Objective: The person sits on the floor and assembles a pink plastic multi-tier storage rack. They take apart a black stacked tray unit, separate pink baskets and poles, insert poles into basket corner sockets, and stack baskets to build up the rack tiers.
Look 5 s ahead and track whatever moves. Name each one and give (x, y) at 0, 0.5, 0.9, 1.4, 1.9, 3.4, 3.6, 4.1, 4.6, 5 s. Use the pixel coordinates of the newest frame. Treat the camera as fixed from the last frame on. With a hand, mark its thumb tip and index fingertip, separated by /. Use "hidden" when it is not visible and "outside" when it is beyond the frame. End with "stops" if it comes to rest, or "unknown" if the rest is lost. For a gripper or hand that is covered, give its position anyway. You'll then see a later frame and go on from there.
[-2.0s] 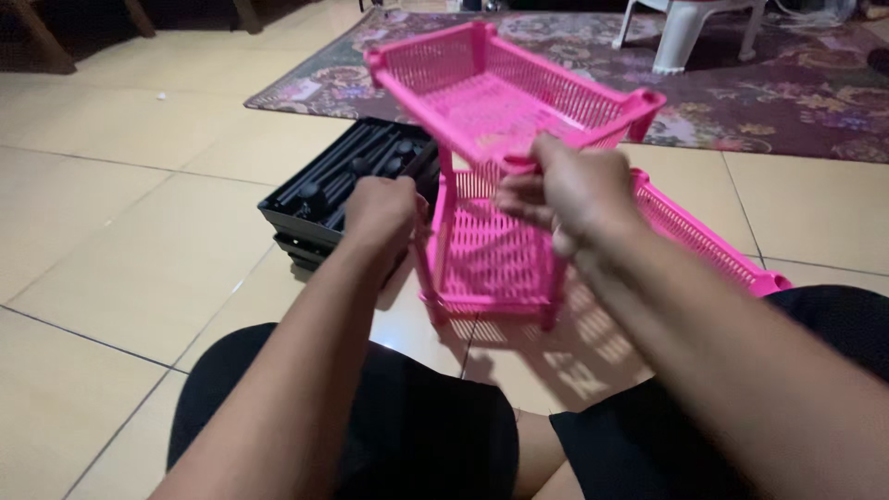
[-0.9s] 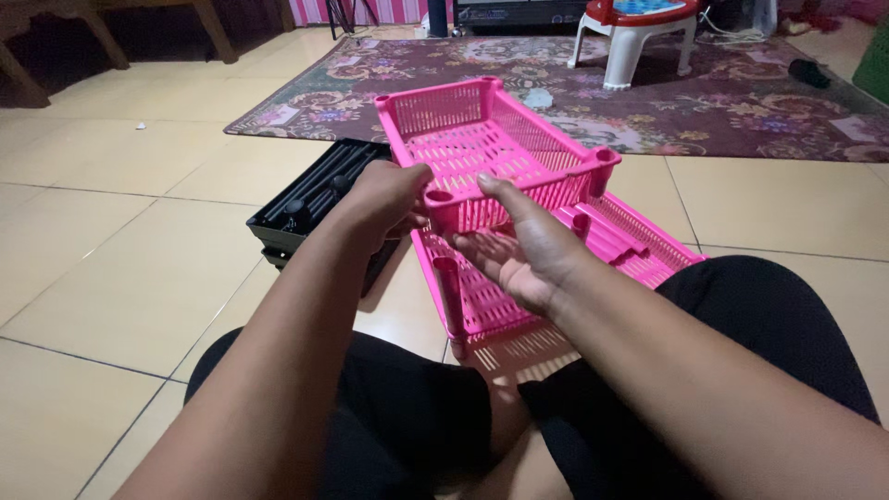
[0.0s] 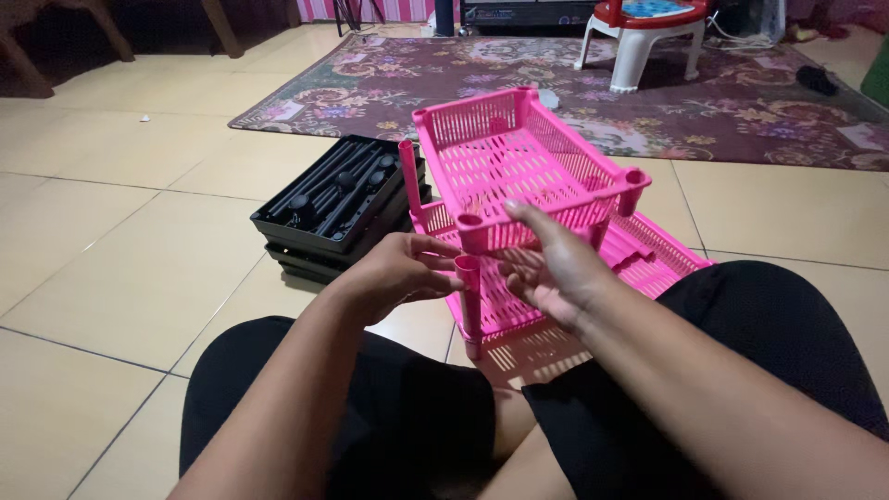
pink slotted basket: (521, 167) (507, 177) (501, 178) (503, 181) (496, 184) (489, 186) (484, 185) (489, 178) (487, 170) (482, 167)
pink basket base with four posts: (500, 285) (499, 283) (497, 282) (499, 275) (486, 271) (485, 275) (478, 276) (490, 272) stops
left hand: (456, 286)/(460, 255) (462, 257)/(464, 260) (454, 228)/(465, 263) (421, 198)/(428, 231) (350, 177)/(368, 180) (398, 203)/(418, 233) (443, 219)/(479, 247) (458, 224)/(488, 262) (434, 205)/(459, 247) (433, 207)/(428, 230)
right hand: (510, 206)/(511, 236) (505, 224)/(499, 245) (516, 234)/(511, 245) (533, 235)/(518, 252) (573, 223)/(564, 249) (535, 205)/(502, 239) (529, 206)/(495, 234) (500, 216)/(489, 250) (468, 200)/(461, 243) (466, 199)/(456, 256)

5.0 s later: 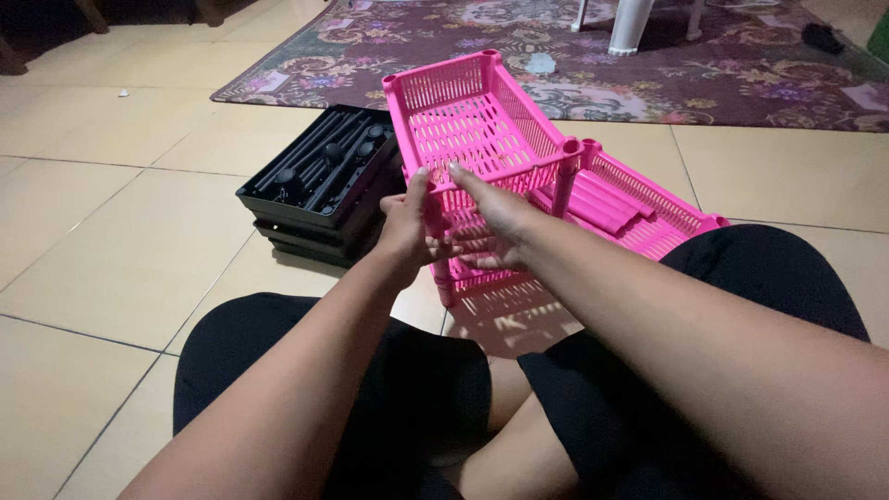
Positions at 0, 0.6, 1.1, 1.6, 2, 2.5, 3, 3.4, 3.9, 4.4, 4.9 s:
pink slotted basket: (472, 128) (461, 131) (459, 130) (456, 128) (433, 134) (413, 149) (449, 173) (459, 178) (464, 174) (460, 193) (476, 197)
pink basket base with four posts: (476, 239) (469, 245) (473, 248) (473, 245) (452, 249) (443, 247) (453, 263) (461, 268) (466, 266) (454, 287) (467, 292)
left hand: (422, 172)/(418, 197) (369, 164)/(333, 170) (506, 171)/(507, 159) (511, 178)/(511, 172) (496, 154)/(474, 161) (452, 183)/(461, 180) (423, 238)/(455, 203) (418, 245)/(461, 208) (417, 245)/(464, 209) (450, 199)/(451, 187) (549, 112)/(531, 134)
right hand: (456, 162)/(448, 224) (551, 223)/(542, 234) (547, 148)/(517, 198) (538, 165)/(523, 182) (484, 199)/(467, 210) (540, 221)/(532, 230) (609, 136)/(574, 179) (603, 125)/(567, 179) (600, 143)/(577, 166) (594, 194)/(566, 224) (602, 192)/(569, 246)

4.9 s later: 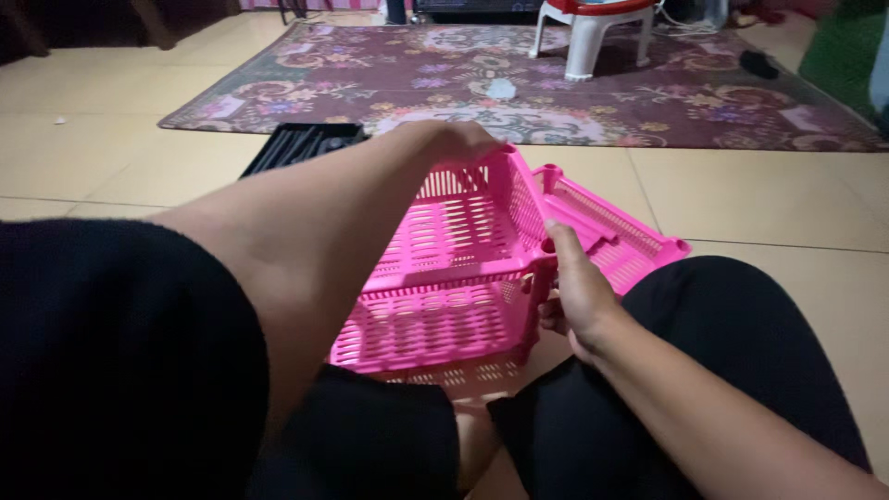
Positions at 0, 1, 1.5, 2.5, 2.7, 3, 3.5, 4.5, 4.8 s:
pink slotted basket: (438, 226) (424, 216) (418, 195) (422, 189) (412, 188) (404, 187) (412, 185) (421, 187) (423, 184)
pink basket base with four posts: (431, 324) (423, 310) (422, 278) (428, 271) (421, 276) (413, 275) (404, 285) (403, 301) (405, 294)
pink plastic pole: hidden hidden hidden (602, 117) (612, 60) (401, 103) (313, 168) (303, 175) (297, 175)
left hand: (508, 142)/(492, 163) (486, 126)/(456, 139) (244, 182)/(236, 196) (298, 198)/(344, 217) (299, 211)/(325, 237) (308, 217)/(329, 244) (251, 176)/(302, 235) (247, 107)/(300, 191) (234, 106)/(290, 161)
right hand: (557, 224)/(528, 278) (549, 209)/(522, 250) (580, 176)/(567, 207) (579, 168)/(593, 165) (556, 118)/(576, 103) (374, 170)/(382, 162) (306, 236)/(308, 210) (317, 247)/(313, 212) (326, 170)/(326, 222)

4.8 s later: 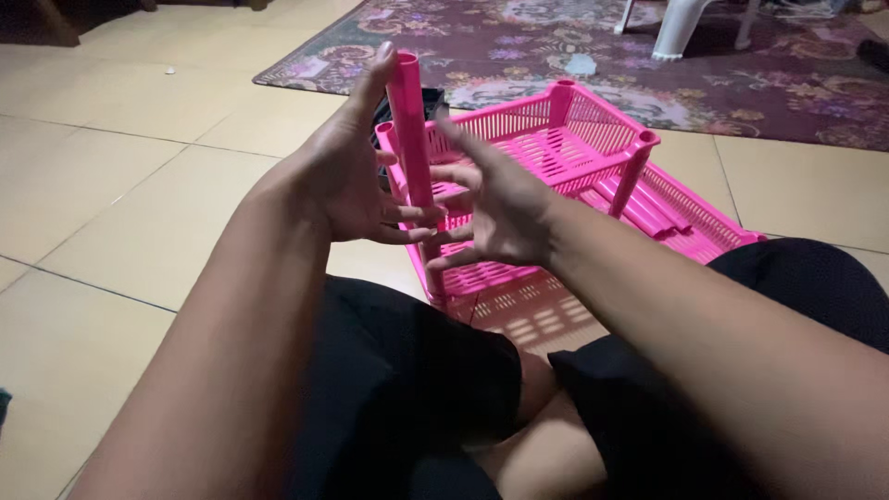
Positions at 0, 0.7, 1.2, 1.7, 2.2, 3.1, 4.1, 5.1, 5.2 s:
pink slotted basket: (528, 153) (536, 155) (515, 147) (518, 162) (524, 160) (520, 151) (525, 169) (549, 164) (536, 159)
pink basket base with four posts: (503, 257) (499, 268) (506, 257) (502, 260) (509, 257) (508, 249) (516, 260) (533, 256) (520, 250)
pink plastic pole: (411, 136) (414, 147) (413, 148) (415, 140) (415, 135) (405, 125) (377, 129) (417, 62) (408, 59)
left hand: (381, 63)/(397, 125) (399, 65)/(430, 139) (375, 153)/(411, 193) (407, 204)/(424, 209) (412, 192)/(422, 202) (406, 181)/(417, 195) (390, 184)/(406, 194) (502, 167)/(489, 168) (502, 171)/(493, 174)
right hand: (449, 131)/(423, 185) (423, 78)/(401, 158) (413, 121)/(420, 166) (404, 183)/(410, 172) (408, 181)/(415, 168) (392, 172)/(408, 171) (658, 168)/(689, 178) (569, 211)/(609, 210) (541, 210)/(584, 216)

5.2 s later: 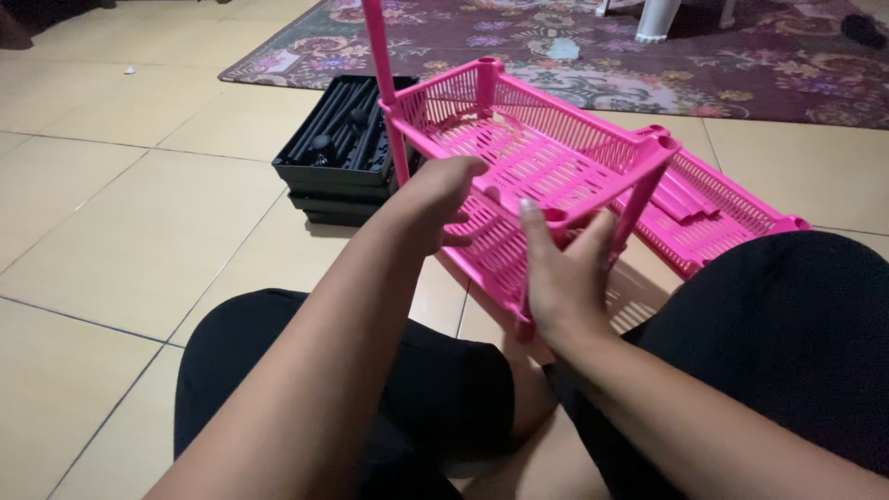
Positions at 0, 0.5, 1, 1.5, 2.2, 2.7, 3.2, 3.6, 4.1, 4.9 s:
pink slotted basket: (521, 150) (509, 117) (501, 117) (492, 112) (481, 122) (489, 119) (484, 110) (487, 107) (499, 106) (499, 108)
pink basket base with four posts: (507, 247) (510, 215) (509, 221) (503, 218) (490, 226) (492, 227) (499, 223) (489, 227) stops
pink basket holding loose poles: (708, 211) (708, 211) (708, 211) (633, 209) (622, 235) (627, 236) (632, 223) stops
pink plastic pole: (378, 46) (403, 34) (394, 27) (390, 24) (391, 47) (397, 35) (397, 1) (390, 11) (386, 4) (390, 2)
pink plastic pole: hidden hidden hidden hidden hidden (629, 176) (516, 40) (457, 65) (432, 68) (423, 72)
left hand: (485, 165)/(476, 168) (491, 173)/(483, 173) (480, 167)/(481, 182) (465, 162)/(458, 173) (432, 174)/(444, 186) (434, 169)/(444, 188) (450, 181)/(422, 161) (443, 168)/(444, 158) (463, 51)/(435, 47) (449, 53)/(429, 57)
right hand: (527, 205)/(573, 210) (502, 254)/(512, 216) (647, 193)/(652, 201) (581, 226)/(584, 235) (595, 252)/(597, 232) (611, 203)/(611, 197) (454, 125)/(467, 103) (439, 156)/(444, 138) (426, 158)/(449, 147) (430, 155)/(430, 138)

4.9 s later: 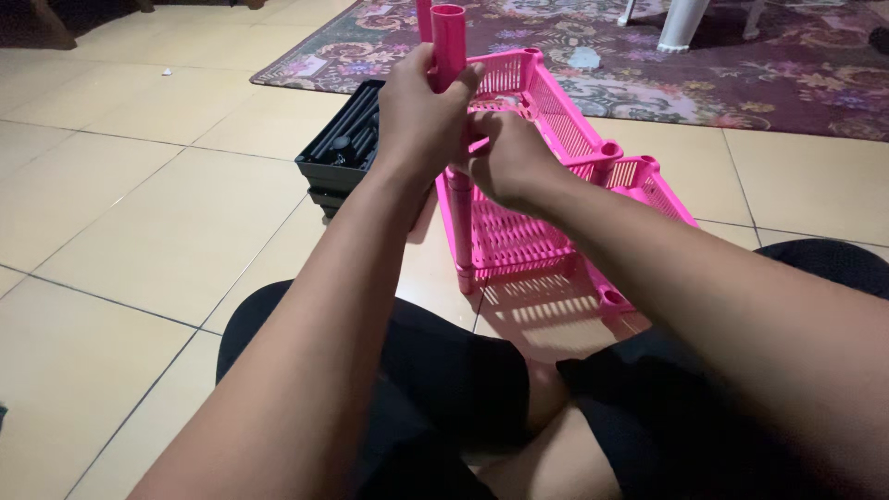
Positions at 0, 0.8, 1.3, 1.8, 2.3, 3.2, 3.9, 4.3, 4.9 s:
pink plastic pole: (424, 19) (426, 3) (426, 6) outside (427, 3) outside outside (427, 0) (442, 18)
pink plastic pole: (451, 83) (453, 83) (456, 85) (457, 88) (456, 91) (458, 92) (463, 95) (454, 99) (422, 81)
left hand: (477, 67)/(458, 70) (480, 67)/(465, 79) (439, 157)/(454, 183) (445, 162)/(459, 180) (446, 164)/(454, 184) outside/(465, 44) (448, 9)/(463, 49) (482, 167)/(440, 162) (445, 134)/(410, 130)
right hand: (455, 161)/(455, 145) (457, 150)/(455, 149) (445, 144)/(456, 135) (447, 150)/(458, 141) (446, 152)/(456, 146) (454, 152)/(458, 150) (463, 168)/(474, 179) (499, 177)/(493, 167) (577, 144)/(590, 131)

